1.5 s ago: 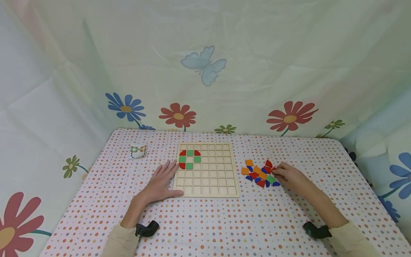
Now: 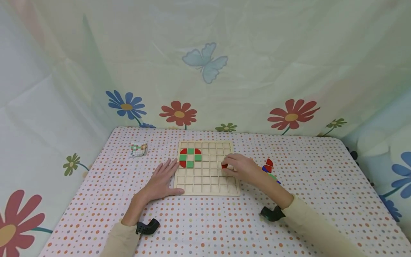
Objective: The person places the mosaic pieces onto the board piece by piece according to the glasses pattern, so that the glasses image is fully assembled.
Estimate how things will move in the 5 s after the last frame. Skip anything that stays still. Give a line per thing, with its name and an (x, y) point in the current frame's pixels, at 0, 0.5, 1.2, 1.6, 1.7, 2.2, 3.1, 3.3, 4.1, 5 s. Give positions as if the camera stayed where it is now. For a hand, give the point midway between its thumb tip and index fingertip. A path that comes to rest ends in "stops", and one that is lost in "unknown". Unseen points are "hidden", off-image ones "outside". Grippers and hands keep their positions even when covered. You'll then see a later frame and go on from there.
red quarter-circle piece: (224, 166) (198, 163) stops
right hand: (232, 169) (206, 166) (205, 167) (206, 167) (206, 167) (219, 166) (258, 166) (258, 167) (265, 164) (279, 179)

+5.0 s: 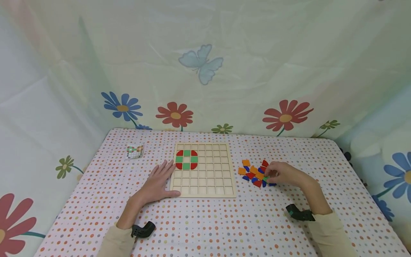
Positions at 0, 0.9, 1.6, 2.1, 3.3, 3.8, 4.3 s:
green square piece: (266, 178) (267, 179) (249, 168) (207, 161) (202, 159) stops
right hand: (274, 180) (275, 182) (259, 169) (217, 162) (210, 161) (210, 161) (238, 161)

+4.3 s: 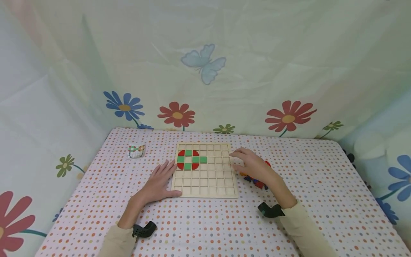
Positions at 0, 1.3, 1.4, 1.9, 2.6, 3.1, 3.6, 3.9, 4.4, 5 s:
orange square piece: hidden (248, 164) (248, 164) (248, 164) (247, 164) (247, 163) (219, 158) (211, 160) stops
right hand: (240, 161) (256, 166) (256, 166) (256, 167) (255, 166) (255, 165) (229, 160) (219, 161) (218, 162) (227, 180)

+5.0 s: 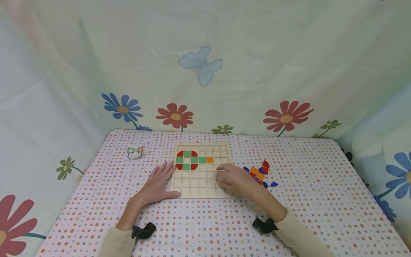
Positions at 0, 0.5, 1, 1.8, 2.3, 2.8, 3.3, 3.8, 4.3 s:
red quarter-circle piece: (266, 164) (266, 164) (266, 164) (268, 162) (267, 162) (267, 162) (267, 160) (239, 155) (210, 152)
right hand: (226, 180) (248, 174) (270, 164) (275, 164) (273, 164) (274, 164) (274, 161) (247, 158) (219, 155)

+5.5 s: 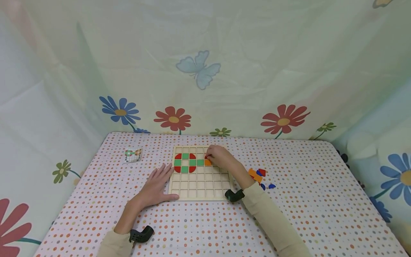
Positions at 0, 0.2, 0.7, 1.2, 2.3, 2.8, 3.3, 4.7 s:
red quarter-circle piece: (262, 172) (262, 172) (262, 172) (262, 172) (262, 172) (262, 172) (262, 172) (255, 167)
right hand: (215, 158) (216, 159) (216, 161) (215, 160) (224, 159) (263, 167) (272, 173) (263, 170)

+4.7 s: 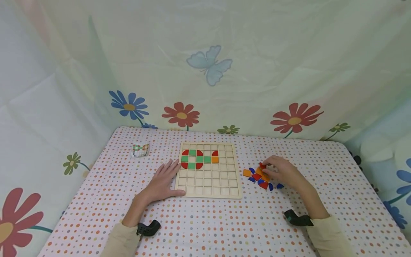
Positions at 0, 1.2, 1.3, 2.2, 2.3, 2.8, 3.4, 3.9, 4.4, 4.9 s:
red quarter-circle piece: (263, 166) (215, 168) stops
right hand: (271, 170) (223, 171) (223, 170) (226, 170) (226, 170) (236, 164) (257, 172) (263, 174) (268, 175) (268, 175)

